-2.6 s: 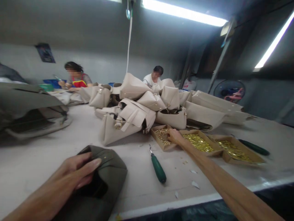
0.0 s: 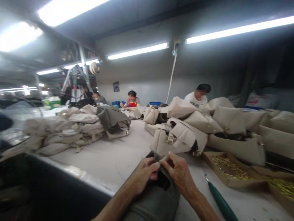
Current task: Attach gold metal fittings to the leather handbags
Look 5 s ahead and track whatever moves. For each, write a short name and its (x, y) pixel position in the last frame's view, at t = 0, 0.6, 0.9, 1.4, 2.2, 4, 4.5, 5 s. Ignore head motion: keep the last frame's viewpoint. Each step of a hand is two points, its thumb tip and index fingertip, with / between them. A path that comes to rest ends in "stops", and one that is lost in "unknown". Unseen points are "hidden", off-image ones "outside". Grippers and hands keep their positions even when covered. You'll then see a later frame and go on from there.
olive green leather handbag: (154, 193) (147, 201) (149, 203) (149, 201) (137, 204) outside (177, 210) (177, 190)
left hand: (162, 162)/(161, 166) (160, 161)/(157, 165) (160, 163)/(161, 167) (163, 164)/(163, 169) (155, 159)/(156, 159) (134, 188)/(146, 194) (141, 160)/(150, 150) (152, 153)/(159, 148)
right hand: (160, 158)/(164, 165) (158, 156)/(164, 163) (164, 157)/(167, 159) (163, 162)/(165, 165) outside/(141, 171) unknown

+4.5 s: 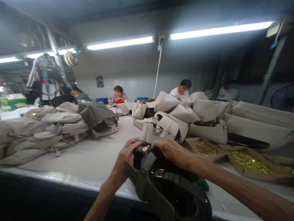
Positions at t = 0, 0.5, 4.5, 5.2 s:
olive green leather handbag: (165, 187) (166, 171) (168, 174) (158, 177)
left hand: (133, 152)/(141, 141) (143, 144)/(149, 139) (146, 149)/(145, 146) (142, 148)/(143, 147)
right hand: (159, 148)/(158, 154) (160, 147)/(158, 149) (213, 136)/(212, 138) (143, 145)/(146, 147)

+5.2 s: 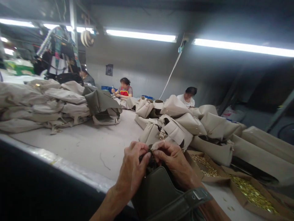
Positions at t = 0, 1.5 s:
left hand: (148, 152)/(148, 151) (140, 158)/(148, 148)

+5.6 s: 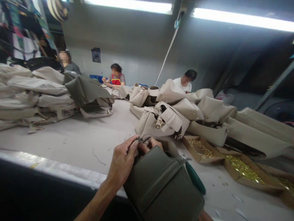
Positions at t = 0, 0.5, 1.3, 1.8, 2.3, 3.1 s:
olive green leather handbag: (162, 183) (162, 191) (159, 215) (151, 217) (157, 216) (156, 212)
green-handled hand tool: (195, 179) (195, 179) (187, 171) (166, 207) (156, 204) (158, 196)
left hand: (138, 141)/(140, 136) (141, 149)/(139, 144) (132, 162)/(130, 162) (134, 161)/(131, 158) stops

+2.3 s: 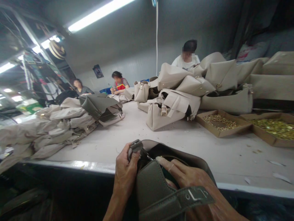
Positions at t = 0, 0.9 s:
green-handled hand tool: (167, 176) (166, 169)
right hand: (166, 179)/(153, 160) (161, 171)/(151, 156)

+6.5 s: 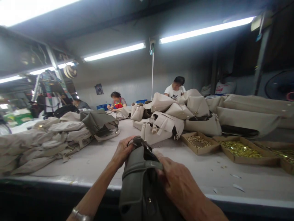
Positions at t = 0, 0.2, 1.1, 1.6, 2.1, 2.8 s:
olive green leather handbag: (142, 184) (133, 177) (139, 175) (134, 184) (127, 190) (132, 183)
green-handled hand tool: hidden (191, 154) (190, 165) stops
left hand: (138, 142)/(140, 137) (142, 136)/(143, 133) (140, 141)/(140, 148) (143, 156)/(140, 161) (135, 162)/(132, 163) (143, 156)/(139, 160)

